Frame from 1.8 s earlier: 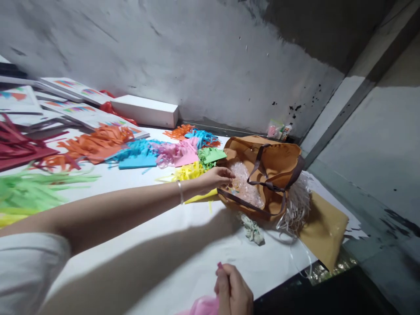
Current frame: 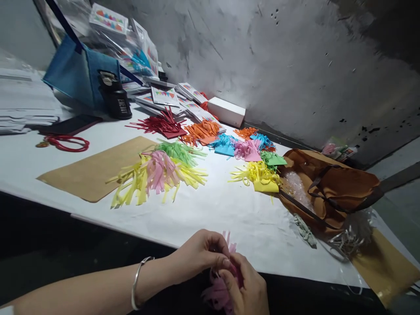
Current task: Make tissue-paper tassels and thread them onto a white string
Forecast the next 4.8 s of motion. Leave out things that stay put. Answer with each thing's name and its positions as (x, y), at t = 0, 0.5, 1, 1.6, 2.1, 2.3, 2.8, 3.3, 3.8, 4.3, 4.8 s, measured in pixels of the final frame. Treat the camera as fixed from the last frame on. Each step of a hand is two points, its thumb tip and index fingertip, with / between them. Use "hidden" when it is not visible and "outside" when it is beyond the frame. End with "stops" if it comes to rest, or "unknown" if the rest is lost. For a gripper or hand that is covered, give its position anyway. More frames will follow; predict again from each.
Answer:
pink tissue-paper tassel: (222, 285) (187, 208) (164, 174) stops
stack of blue fringed tissue: (224, 144) (224, 144) (224, 144) (224, 144) (222, 145) (222, 145) (225, 147) (227, 143) (233, 147) (230, 145) (230, 145)
left hand: (234, 264)/(227, 261) (171, 166)/(169, 168) (165, 147)/(166, 147) (154, 154)/(162, 154) (148, 158)/(159, 157) (149, 159)/(159, 158) (153, 157)/(163, 156) (223, 151)/(224, 153) (229, 145)/(228, 147) (233, 155)/(234, 156) (230, 150)/(229, 152)
right hand: (227, 268)/(225, 261) (286, 233)/(288, 228) (291, 218)/(294, 221) (214, 147)/(217, 145) (223, 151)/(222, 151) (221, 152)/(222, 154) (228, 151)/(231, 151) (234, 153)/(237, 153) (242, 152)/(245, 152) (245, 148)/(247, 148) (240, 148)/(244, 147)

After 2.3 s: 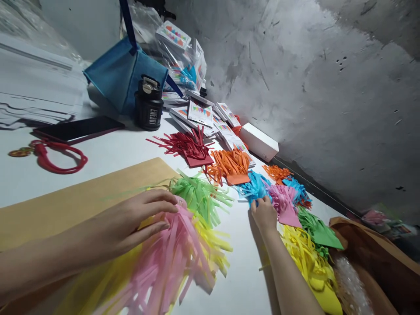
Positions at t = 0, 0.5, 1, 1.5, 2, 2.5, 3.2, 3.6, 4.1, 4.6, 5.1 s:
blue tissue-paper tassel: hidden hidden hidden hidden hidden (281, 201) (302, 216) outside outside hidden hidden
stack of blue fringed tissue: (255, 188) (257, 191) (263, 190) (267, 194) (265, 192) (264, 192) (256, 190) (273, 174) (274, 197) stops
left hand: (165, 220)/(180, 217) (172, 221)/(187, 217) (266, 212)/(265, 214) (268, 196)/(266, 198) (275, 218)/(276, 218) (270, 204)/(266, 205) (263, 181)/(261, 175) (279, 165)/(279, 161) outside unknown
right hand: (255, 201)/(253, 203) (263, 201)/(265, 200) (272, 209)/(274, 207) (282, 208)/(284, 207) (288, 205)/(289, 204) (284, 206)/(287, 204) (342, 245)/(354, 241) outside outside unknown

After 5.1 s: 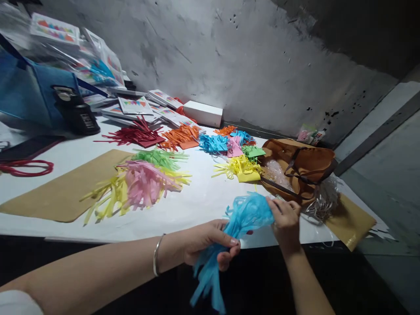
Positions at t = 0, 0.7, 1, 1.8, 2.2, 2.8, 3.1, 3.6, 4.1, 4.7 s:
blue tissue-paper tassel: (238, 226) (210, 216) (214, 216) (214, 219) (217, 218) (215, 216) (216, 222) (219, 216) (218, 216) (219, 220)
left hand: (238, 249)/(237, 250) (190, 229)/(199, 214) (207, 233)/(213, 232) (205, 220)/(202, 227) (205, 211)/(202, 217) (211, 219)/(212, 221) (205, 222)/(206, 225) (207, 209)/(205, 213) (211, 214)/(212, 212) (207, 221)/(205, 224)
right hand: (279, 210)/(267, 199) (237, 232)/(228, 227) (228, 242)/(223, 229) (229, 221)/(226, 228) (227, 213)/(228, 212) (220, 222)/(216, 215) (227, 224)/(221, 221) (233, 214)/(233, 221) (222, 216)/(220, 220) (230, 225)/(227, 226)

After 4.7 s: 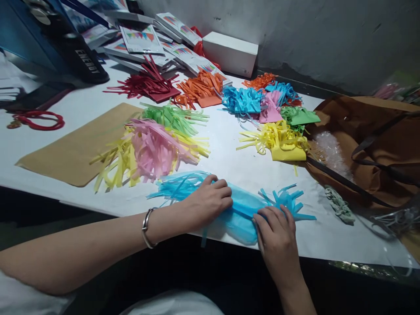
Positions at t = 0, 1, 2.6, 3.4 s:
blue tissue-paper tassel: (243, 208) (238, 204) (285, 214) outside
right hand: (258, 220)/(252, 218) (245, 209)/(240, 213) (340, 223)/(331, 218) outside

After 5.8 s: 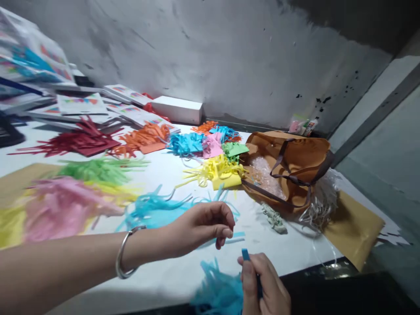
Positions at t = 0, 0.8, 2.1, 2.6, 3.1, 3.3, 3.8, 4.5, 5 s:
blue tissue-paper tassel: (226, 289) outside outside (185, 311) (153, 279) (108, 206) (75, 185) stops
blue fringed tissue sheet: (171, 214) (171, 214) (171, 214) (171, 214) (171, 214) (171, 214) (157, 222) (144, 258) (148, 257)
left hand: (237, 232)/(230, 230) outside outside outside (6, 278)/(21, 282) outside (147, 238)/(157, 231) outside/(149, 287) (135, 274)/(143, 274)
right hand: (242, 267)/(233, 270) outside outside unknown

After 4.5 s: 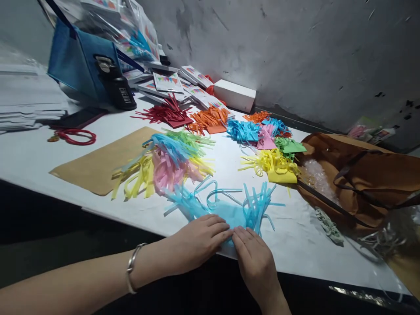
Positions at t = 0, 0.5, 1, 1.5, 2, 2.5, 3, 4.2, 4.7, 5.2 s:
blue fringed tissue sheet: (228, 217) (230, 218) (233, 226) (231, 219) (233, 219) (233, 220) (219, 223) (223, 225) (224, 233) (220, 230)
left hand: (216, 249)/(236, 239) (221, 226)/(225, 228) (214, 228)/(222, 232) (213, 222)/(218, 227) (219, 207)/(218, 209) (222, 224)/(227, 217) (192, 221)/(204, 213) (218, 224)/(219, 214) (212, 224)/(210, 231) (213, 221)/(213, 225)
right hand: (243, 247)/(232, 237) (242, 234)/(236, 234) (272, 245)/(278, 228) (245, 237)/(238, 231) (251, 214)/(250, 210) (236, 230)/(229, 227) (237, 234)/(229, 231) (229, 229)/(224, 228) (238, 239)/(231, 237) (230, 233)/(224, 229)

